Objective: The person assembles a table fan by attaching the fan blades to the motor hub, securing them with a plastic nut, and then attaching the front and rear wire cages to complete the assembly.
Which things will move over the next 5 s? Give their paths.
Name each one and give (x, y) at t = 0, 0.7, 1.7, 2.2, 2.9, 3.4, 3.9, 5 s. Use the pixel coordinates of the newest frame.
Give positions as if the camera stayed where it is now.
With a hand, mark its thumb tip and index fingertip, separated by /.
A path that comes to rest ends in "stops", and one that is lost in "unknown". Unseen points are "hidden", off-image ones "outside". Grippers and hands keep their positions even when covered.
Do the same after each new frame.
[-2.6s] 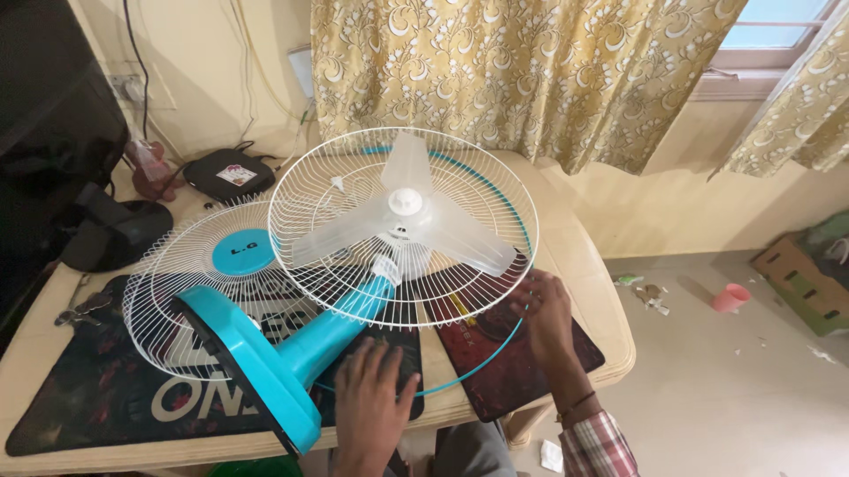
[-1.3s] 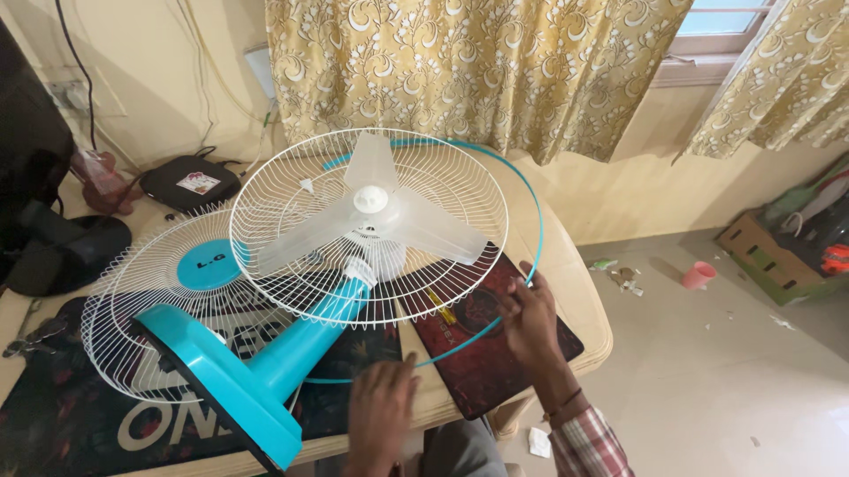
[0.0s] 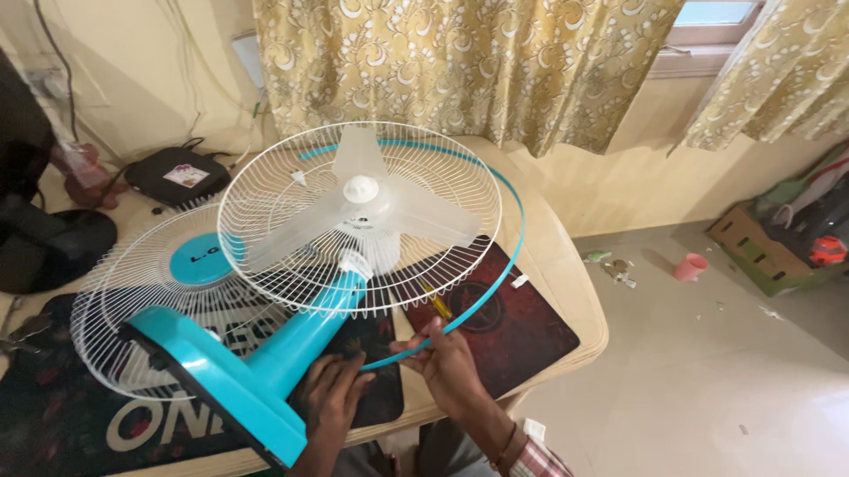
teal table fan with blades and rear cage: (338, 291) (338, 291) (338, 291) (331, 298) (336, 308) (338, 306) (344, 302) (342, 315)
white front wire cage with teal L.G badge: (206, 258) (206, 258) (206, 258) (206, 258) (206, 258) (206, 258) (208, 261) (195, 212)
left hand: (368, 375)/(359, 356) (359, 357)/(350, 336) (399, 377)/(386, 345) (381, 384)/(362, 351) (347, 387)/(325, 359) (129, 415)/(117, 408) (156, 388)/(172, 383) (127, 330)/(133, 326)
right hand: (439, 318)/(420, 331) (450, 296)/(434, 293) (429, 274)/(463, 226) (414, 299)/(422, 283) (402, 362)/(405, 344) (394, 364)/(399, 344) (403, 359)/(413, 353) (415, 370)/(419, 359)

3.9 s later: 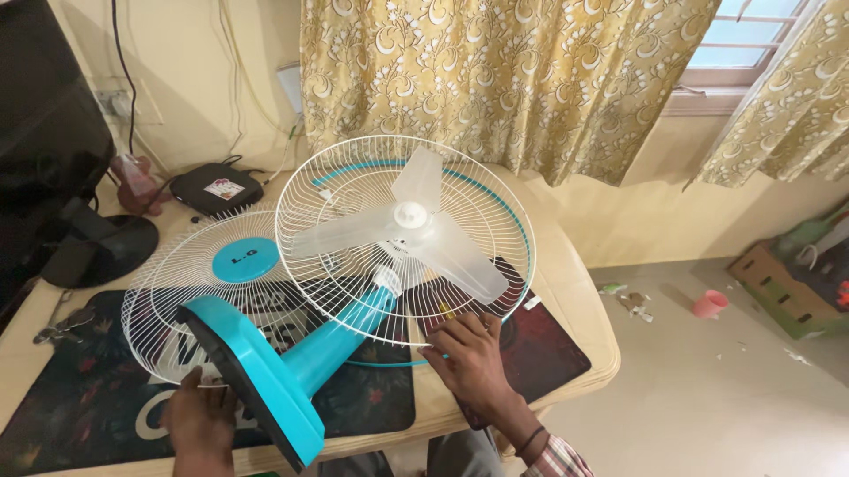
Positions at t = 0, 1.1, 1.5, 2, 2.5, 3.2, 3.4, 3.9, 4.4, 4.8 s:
teal table fan with blades and rear cage: (371, 297) (370, 307) (361, 307) (355, 313) (362, 312) (370, 323) (377, 319) (373, 323) (385, 316) (382, 311)
white front wire cage with teal L.G badge: (244, 260) (237, 214) (241, 212) (229, 202) (142, 154) (191, 90) (313, 128) (436, 189) (440, 197) (446, 203)
left hand: (192, 371)/(204, 369) (175, 313)/(180, 311) (180, 287)/(188, 272) (157, 262)/(148, 265) (88, 234)/(71, 224) (116, 229)/(88, 197) (203, 254)/(189, 224) (359, 291)/(353, 270) (372, 299)/(361, 301) (366, 299)/(364, 287)
right hand: (423, 351)/(432, 346) (433, 362)/(437, 352) (416, 359)/(422, 337) (403, 351)/(398, 325) (410, 351)/(411, 334) (415, 361)/(413, 336) (437, 351)/(434, 328) (593, 279)/(539, 260) (544, 245)/(523, 257) (540, 256)/(525, 265)

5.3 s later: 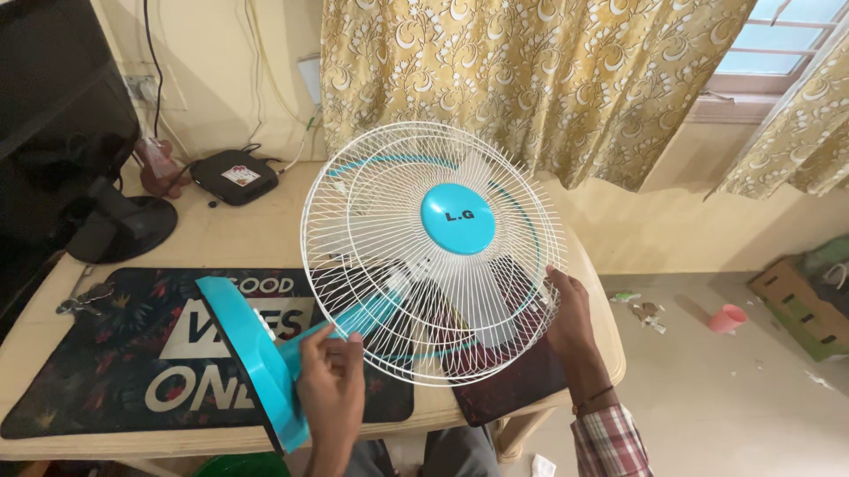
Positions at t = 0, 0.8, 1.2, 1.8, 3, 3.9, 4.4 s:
teal table fan with blades and rear cage: (381, 297) (389, 279) (377, 264) stops
white front wire cage with teal L.G badge: (456, 220) (459, 223) (451, 207) (456, 217) (461, 245) stops
left hand: (358, 338)/(335, 327) (344, 273)/(309, 240) (331, 231)/(313, 201) (322, 232)/(295, 207) (343, 260)/(312, 225) stops
right hand: (554, 268)/(538, 271) (550, 264)/(537, 265) (538, 264)/(545, 271) (550, 268)/(556, 265) (557, 276)/(550, 269) (566, 267)/(558, 273) (561, 267)/(558, 257)

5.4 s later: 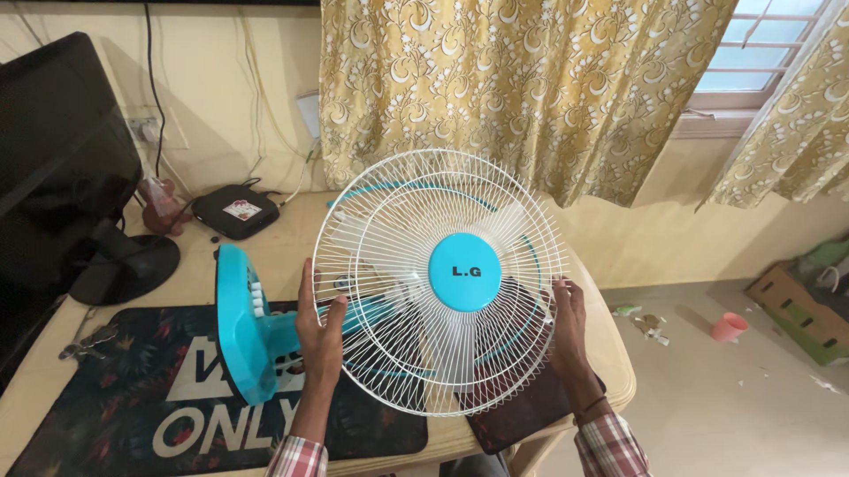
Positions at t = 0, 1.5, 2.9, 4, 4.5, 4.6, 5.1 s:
teal table fan with blades and rear cage: (382, 307) (367, 303) (367, 290) stops
white front wire cage with teal L.G badge: (463, 272) (441, 263) (430, 239) (439, 257) stops
left hand: (345, 296)/(310, 262) (361, 376)/(329, 360) (373, 333)/(317, 328) (375, 351)/(323, 340) (363, 346)/(317, 342) stops
right hand: (561, 284)/(554, 279) (557, 294)/(555, 292) (546, 292)/(553, 281) (532, 221)/(538, 218) (538, 220)/(545, 218) (537, 219)/(542, 216) (535, 222)/(535, 220)

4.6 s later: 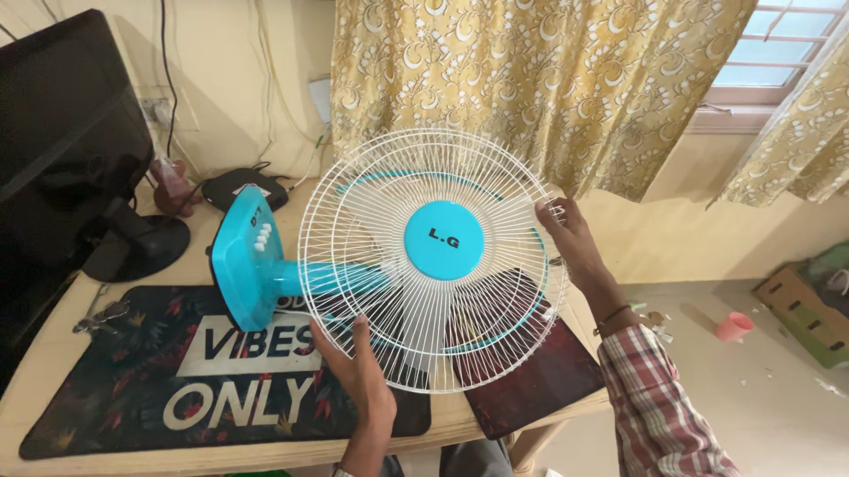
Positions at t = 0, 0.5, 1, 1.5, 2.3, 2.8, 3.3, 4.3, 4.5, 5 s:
white front wire cage with teal L.G badge: (443, 240) (441, 242) (441, 244) (441, 243) (441, 234) (436, 222) stops
teal plastic rim ring: (545, 253) (545, 253) (545, 253) (545, 253) (545, 253) (545, 253) (590, 246) (702, 191) (741, 178) (806, 148)
left hand: (360, 321)/(316, 319) (363, 321)/(315, 315) (362, 322)/(318, 314) (363, 320)/(317, 318) (374, 304)/(320, 305) (370, 295)/(317, 294) (369, 294)/(315, 296) stops
right hand: (538, 204)/(544, 202) (536, 207)/(537, 206) (541, 203)/(539, 203) (544, 203)/(542, 203) (589, 223)/(572, 221) (542, 298)/(552, 294) (581, 270)/(586, 270) (694, 261)/(693, 247) (727, 267)/(732, 251) (773, 239)/(776, 220)

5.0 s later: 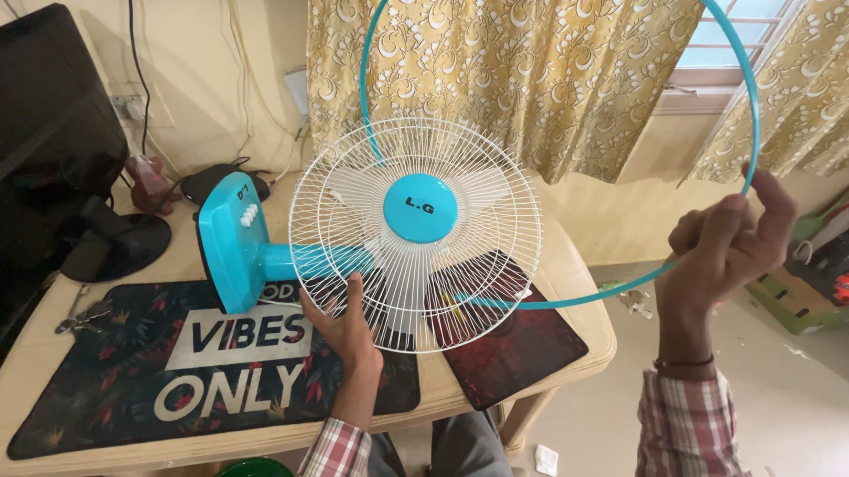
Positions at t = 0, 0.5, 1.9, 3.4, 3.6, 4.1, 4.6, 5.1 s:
white front wire cage with teal L.G badge: (421, 208) (421, 208) (428, 214) (425, 209) (423, 208) (428, 225) (429, 233) (427, 235)
teal plastic rim ring: (755, 106) (459, 217) (575, 192) (554, 175) (547, 175) (550, 181) (551, 185) (505, 199)
left hand: (357, 276)/(300, 287) (357, 282)/(305, 287) (360, 281)/(307, 286) (353, 282)/(300, 280) (348, 279)/(299, 275) (339, 282)/(292, 271) (337, 281)/(303, 268) (337, 285)/(297, 274)
right hand: (732, 197)/(734, 180) (500, 257)/(499, 223) (556, 255)/(577, 229) (546, 245)/(547, 224) (541, 245)/(543, 224) (526, 253)/(544, 231) (540, 258)/(550, 235) (523, 254)/(525, 224)

